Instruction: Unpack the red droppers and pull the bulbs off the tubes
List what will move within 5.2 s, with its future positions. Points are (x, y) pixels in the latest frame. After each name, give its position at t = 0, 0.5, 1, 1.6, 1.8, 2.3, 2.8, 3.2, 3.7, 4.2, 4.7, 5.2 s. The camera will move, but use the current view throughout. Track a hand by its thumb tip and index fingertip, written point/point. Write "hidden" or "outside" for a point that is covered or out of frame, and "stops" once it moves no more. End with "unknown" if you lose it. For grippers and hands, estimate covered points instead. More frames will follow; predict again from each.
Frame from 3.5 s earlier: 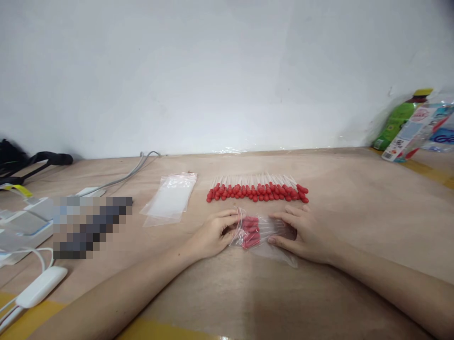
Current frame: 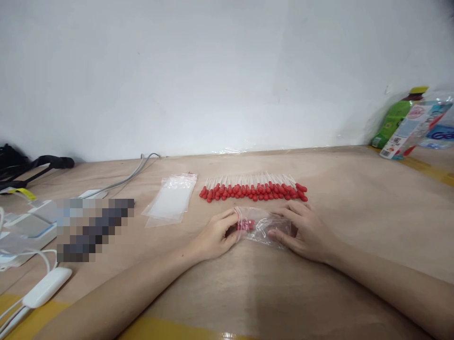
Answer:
clear zip bag: (261, 227) (256, 232) (253, 231) (256, 231) (257, 233) (259, 228) (256, 222) (248, 225) (220, 211) (174, 196) (174, 192) (171, 194)
bunch of red droppers: (250, 225) (226, 214) (206, 177) (207, 187) (205, 190) (205, 190) (205, 190) (205, 190) (205, 190) (205, 190) (205, 190) hidden
left hand: (245, 231)/(253, 224) (219, 216)/(221, 213) (201, 182)/(207, 179) (211, 191)/(216, 185) (235, 224)/(245, 210) (239, 242)/(226, 234) (239, 237)/(229, 235) (225, 236)/(212, 226) (200, 205)/(203, 180) (160, 209)/(176, 204) (189, 194)/(187, 186) (211, 189)/(206, 191)
right hand: (272, 232)/(271, 216) (282, 253)/(265, 223) (281, 251)/(262, 218) (281, 251)/(262, 219) (278, 250)/(259, 217) (281, 240)/(266, 221) (281, 251)/(260, 229) (289, 262)/(265, 246) (284, 256)/(263, 219) (283, 256)/(262, 221) (278, 247)/(262, 222) (278, 248)/(261, 222)

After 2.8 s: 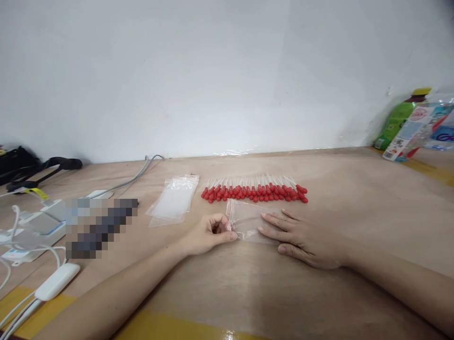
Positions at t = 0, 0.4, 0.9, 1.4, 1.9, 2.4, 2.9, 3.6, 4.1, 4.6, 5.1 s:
clear zip bag: (254, 221) (247, 224) (220, 210) (178, 196) (177, 192) stops
red dropper bulb: hidden hidden hidden hidden (204, 195) (208, 193) (230, 196) (244, 212) (249, 214) stops
clear dropper tube: hidden hidden hidden hidden hidden hidden (242, 191) (256, 212) (256, 215) stops
left hand: (240, 237)/(230, 235) (226, 236)/(213, 226) (201, 205)/(205, 181) (163, 209)/(179, 205) (191, 195)/(190, 187) (212, 190)/(208, 192) (225, 200)/(224, 198) (250, 222)/(251, 201) (252, 216)/(254, 213) (252, 215)/(253, 215) (251, 216)/(250, 219)
right hand: (281, 251)/(260, 230) (289, 262)/(266, 246) (283, 256)/(263, 220) (283, 257)/(262, 222) (278, 248)/(262, 223) (278, 248)/(262, 223) (278, 220)/(276, 191) (261, 215)/(255, 213) (258, 218)/(248, 212) (259, 216)/(254, 220) (261, 219)/(256, 219)

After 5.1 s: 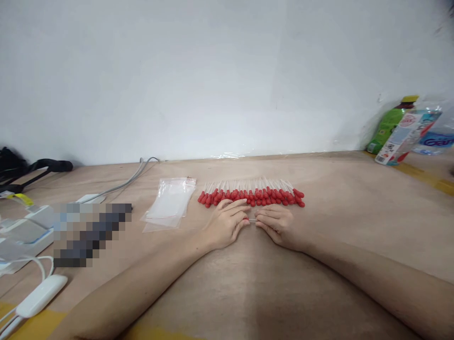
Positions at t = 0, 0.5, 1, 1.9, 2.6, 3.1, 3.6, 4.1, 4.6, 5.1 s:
red dropper bulb: (245, 221) (244, 223) (232, 219) (212, 213) stops
clear dropper tube: (253, 221) (254, 224) (260, 212) (262, 222) (260, 219) stops
red dropper bulb: hidden hidden hidden hidden hidden (206, 194) (211, 189) (247, 214) (248, 224) (247, 224)
clear dropper tube: hidden hidden hidden hidden hidden hidden (217, 181) (258, 211) (255, 223) (253, 224)
left hand: (249, 221)/(248, 224) (246, 224)/(246, 224) (221, 201)/(228, 195) (214, 216)/(216, 213) (217, 191)/(210, 192) (215, 191)/(208, 195) (207, 185)/(207, 192) (241, 215)/(240, 216) (251, 229)/(253, 220) (250, 228)/(249, 227)
right hand: (259, 224)/(254, 224) (264, 227)/(257, 224) (270, 216)/(261, 209) (259, 239)/(259, 225) (259, 242)/(250, 214) (259, 236)/(252, 211) (260, 231)/(255, 209) (261, 218)/(256, 202) (257, 226)/(254, 225) (260, 227)/(255, 229)

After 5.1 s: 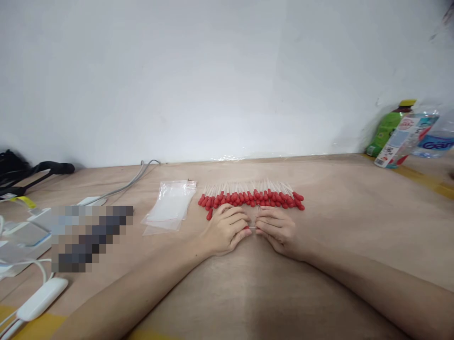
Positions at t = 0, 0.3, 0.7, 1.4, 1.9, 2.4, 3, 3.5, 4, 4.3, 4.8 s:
red dropper bulb: (247, 228) (245, 228) (244, 229) (220, 221) (206, 217) stops
clear dropper tube: (253, 228) (252, 229) (254, 229) (271, 220) (269, 227) (262, 216) stops
red dropper bulb: hidden hidden hidden hidden hidden (215, 198) (229, 196) (246, 219) (248, 227) (248, 229) (247, 231)
clear dropper tube: hidden hidden hidden hidden hidden hidden (243, 190) (260, 221) (255, 228) (255, 230) (256, 232)
left hand: (250, 231)/(249, 230) (248, 232)/(246, 233) (243, 229)/(242, 231) (202, 209)/(200, 207) (211, 201)/(206, 204) (223, 194)/(217, 198) (227, 199)/(224, 200) (242, 225)/(244, 219) (251, 232)/(252, 227) (251, 233)/(252, 231) (250, 234)/(251, 233)
right hand: (260, 231)/(255, 232) (264, 231)/(256, 231) (270, 229)/(259, 228) (277, 221)/(273, 223) (263, 236)/(262, 225) (260, 242)/(256, 216) (267, 215)/(273, 192) (264, 224)/(260, 222) (259, 230)/(256, 231) (261, 233)/(260, 238) (266, 236)/(260, 238)

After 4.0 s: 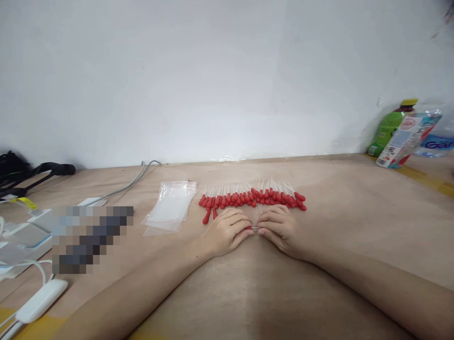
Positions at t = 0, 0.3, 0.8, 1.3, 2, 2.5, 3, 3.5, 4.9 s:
red dropper bulb: (248, 228) (249, 230) (248, 232) (245, 231) (201, 210) (210, 216) (206, 210) hidden (206, 211)
clear dropper tube: (256, 229) (256, 231) (256, 232) (258, 231) (274, 215) (271, 223) (266, 220) stops
red dropper bulb: hidden hidden hidden hidden hidden hidden hidden (216, 200) (247, 222)
left hand: (252, 233)/(253, 228) (252, 234)/(252, 232) (250, 234)/(252, 234) (245, 232)/(249, 230) (203, 215)/(199, 211) (213, 227)/(208, 204) (216, 218)/(211, 200) (228, 206)/(224, 198) (249, 227)/(251, 213)
right hand: (260, 231)/(257, 232) (262, 234)/(261, 239) (266, 236)/(261, 239) (275, 233)/(265, 233) (280, 216)/(274, 216) (267, 236)/(266, 222) (265, 236)/(262, 219) (266, 237)/(261, 215) (269, 227)/(262, 222)

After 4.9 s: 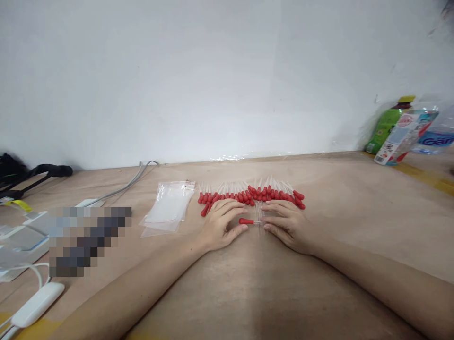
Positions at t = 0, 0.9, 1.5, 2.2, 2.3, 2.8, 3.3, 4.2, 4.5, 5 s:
red dropper bulb: (245, 222) (252, 226) (225, 214) (200, 204) (200, 208) stops
clear dropper tube: (259, 223) (258, 227) (272, 212) (273, 210) (271, 213) (269, 220) stops
red dropper bulb: hidden hidden hidden hidden hidden (198, 196) (199, 182) (247, 224) (251, 225) (252, 228)
clear dropper tube: hidden hidden hidden hidden hidden (200, 187) (199, 171) (260, 224) (259, 226) (258, 229)
left hand: (247, 226)/(249, 213) (254, 227)/(252, 229) (234, 214)/(234, 215) (206, 205)/(200, 204) (205, 202)/(200, 203) (203, 193)/(198, 200) (199, 185)/(197, 190) (253, 229)/(253, 214) (255, 228)/(256, 223) (254, 229)/(254, 230)
right hand: (268, 226)/(260, 222) (264, 229)/(255, 227) (280, 218)/(272, 214) (276, 211)/(272, 211) (274, 213)/(270, 211) (264, 229)/(265, 216) (271, 215)/(270, 204) (267, 226)/(260, 221) (262, 230)/(255, 220) (264, 232)/(255, 230)

